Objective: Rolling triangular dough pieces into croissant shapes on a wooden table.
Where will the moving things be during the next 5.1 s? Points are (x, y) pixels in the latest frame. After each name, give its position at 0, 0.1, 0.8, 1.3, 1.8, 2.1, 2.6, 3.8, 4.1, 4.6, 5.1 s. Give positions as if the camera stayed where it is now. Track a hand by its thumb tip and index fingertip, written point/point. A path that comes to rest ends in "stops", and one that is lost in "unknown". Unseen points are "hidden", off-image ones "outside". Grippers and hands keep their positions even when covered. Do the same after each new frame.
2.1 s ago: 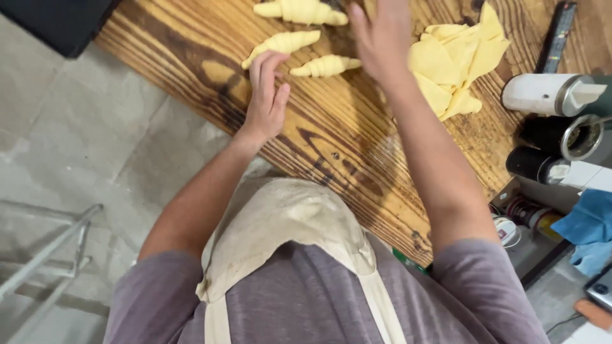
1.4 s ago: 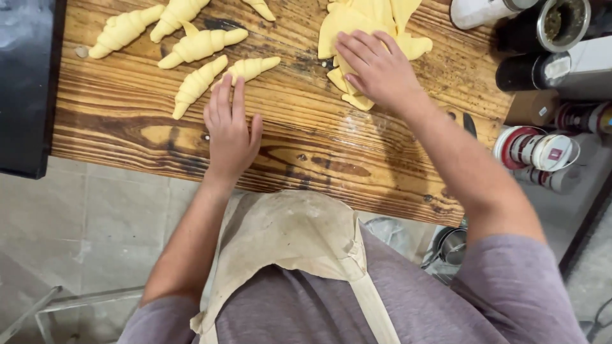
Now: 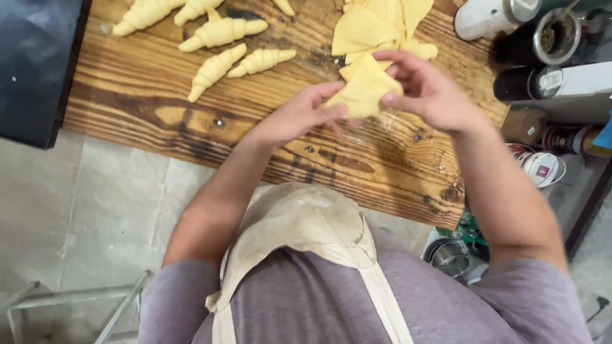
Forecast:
dough triangle for a croissant: (365, 89) (354, 122) (326, 138) (340, 154) (323, 128) (320, 120) (317, 131) (325, 141) (325, 141) (324, 139) (311, 116)
left hand: (339, 109)/(358, 93) (337, 131)/(348, 112) (283, 169)/(288, 158) (286, 176)/(292, 177) (286, 110)/(275, 97) (336, 157)/(330, 147) (319, 168)/(319, 165) (311, 124)/(309, 95) (292, 103)/(289, 80) (309, 119)/(310, 92) (305, 118)/(307, 93)
right hand: (382, 95)/(371, 64) (360, 100)/(353, 87) (348, 96)/(347, 96) (376, 119)/(372, 121) (353, 154)/(359, 133) (345, 152)/(339, 141) (337, 162)/(336, 160) (321, 174)/(322, 146) (290, 115)/(299, 77) (317, 172)/(318, 139) (312, 125)/(309, 95)

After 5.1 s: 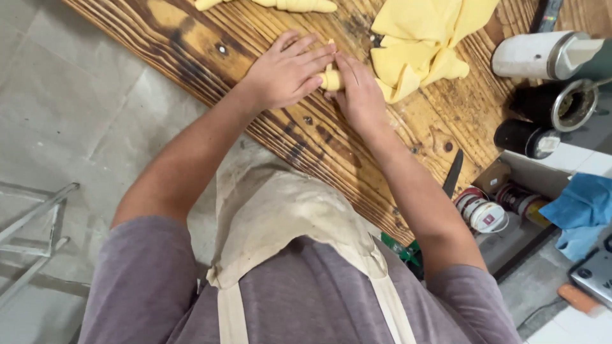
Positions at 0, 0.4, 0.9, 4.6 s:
dough triangle for a croissant: (332, 79) (329, 93) (338, 31) (338, 31)
left hand: (325, 79)/(335, 52) (324, 49)/(330, 26) (285, 34)/(299, 27) (183, 206)/(188, 206)
right hand: (326, 91)/(337, 56) (316, 103)/(342, 63) unknown

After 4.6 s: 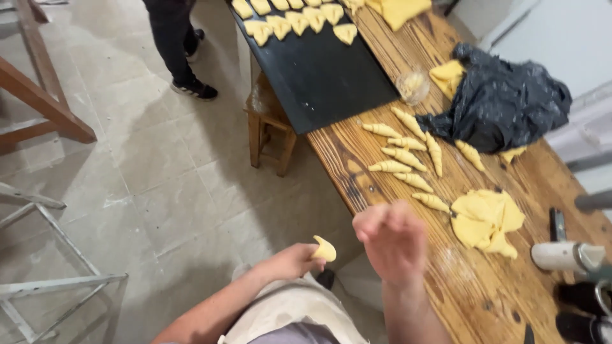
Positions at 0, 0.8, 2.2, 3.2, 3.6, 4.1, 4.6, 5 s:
small dough triangle for a croissant: (324, 250) (334, 243) (197, 95) (134, 117) (164, 90) (156, 106) (165, 97) (164, 100)
left hand: (323, 259)/(322, 262) (330, 251)/(325, 253) (199, 100)/(198, 107) (137, 118)/(139, 123) (161, 90)/(164, 97) (156, 105)/(157, 111) (165, 98)/(167, 103) (164, 100)/(166, 106)
right hand: (412, 223)/(393, 234) (347, 232)/(347, 220) outside outside outside outside outside outside

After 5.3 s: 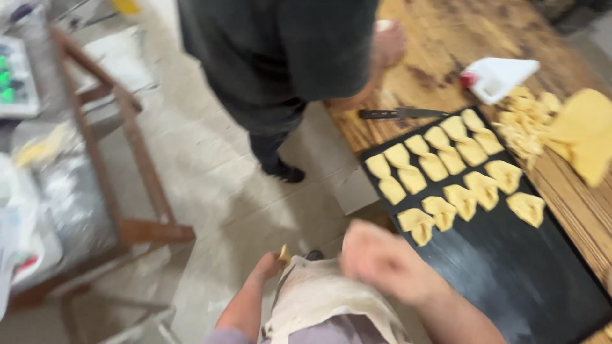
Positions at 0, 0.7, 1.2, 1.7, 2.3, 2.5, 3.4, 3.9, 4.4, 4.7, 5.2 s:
small dough triangle for a croissant: (284, 254) (413, 299) outside outside outside outside outside outside outside outside outside
left hand: (286, 264)/(285, 265) (399, 307)/(399, 311) outside outside outside outside outside outside outside outside outside
right hand: (362, 277)/(354, 277) (425, 299)/(425, 308) outside outside outside outside outside outside outside outside outside

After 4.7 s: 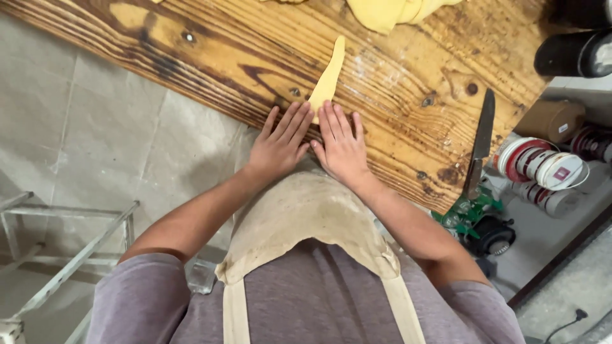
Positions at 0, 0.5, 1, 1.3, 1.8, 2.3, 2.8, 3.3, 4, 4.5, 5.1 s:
small dough triangle for a croissant: (326, 86) (328, 62) (322, 67) (319, 71) (307, 63) (324, 76) (330, 8) outside hidden hidden hidden
left hand: (309, 140)/(315, 109) (324, 69)/(337, 37) (312, 42)/(323, 12) (323, 72)/(337, 40) (303, 31)/(315, 4) (321, 70)/(332, 34) (249, 52)/(245, 14) (232, 60)/(225, 35) (236, 53)/(228, 36) (234, 54)/(227, 37) (331, 59)/(335, 2)
right hand: (314, 138)/(319, 108) (316, 95)/(319, 83) (304, 61)/(335, 17) (317, 96)/(324, 72) (302, 41)/outside (321, 107)/(327, 81) (311, 10)/outside outside outside outside (418, 19)/outside

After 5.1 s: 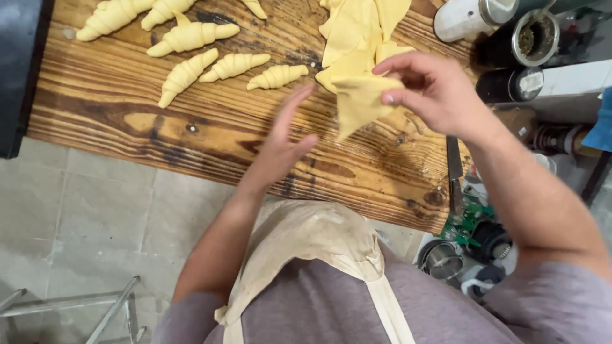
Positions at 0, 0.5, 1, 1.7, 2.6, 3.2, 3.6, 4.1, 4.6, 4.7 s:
dough triangle for a croissant: (361, 102) (338, 161) (344, 166) (303, 143) (292, 140) (284, 133) (287, 138) (300, 150) (271, 133) (272, 134)
left hand: (322, 135)/(314, 88) (340, 170)/(339, 159) (306, 193)/(311, 184) unknown
right hand: (381, 99)/(375, 74) (353, 146)/(349, 159) (372, 142)/(366, 141) (348, 174)/(349, 166) (316, 184)/(311, 171) (298, 161)/(288, 154) (277, 166)/(269, 131) (302, 172)/(287, 167) (240, 128)/(236, 92) (257, 144)/(248, 122)

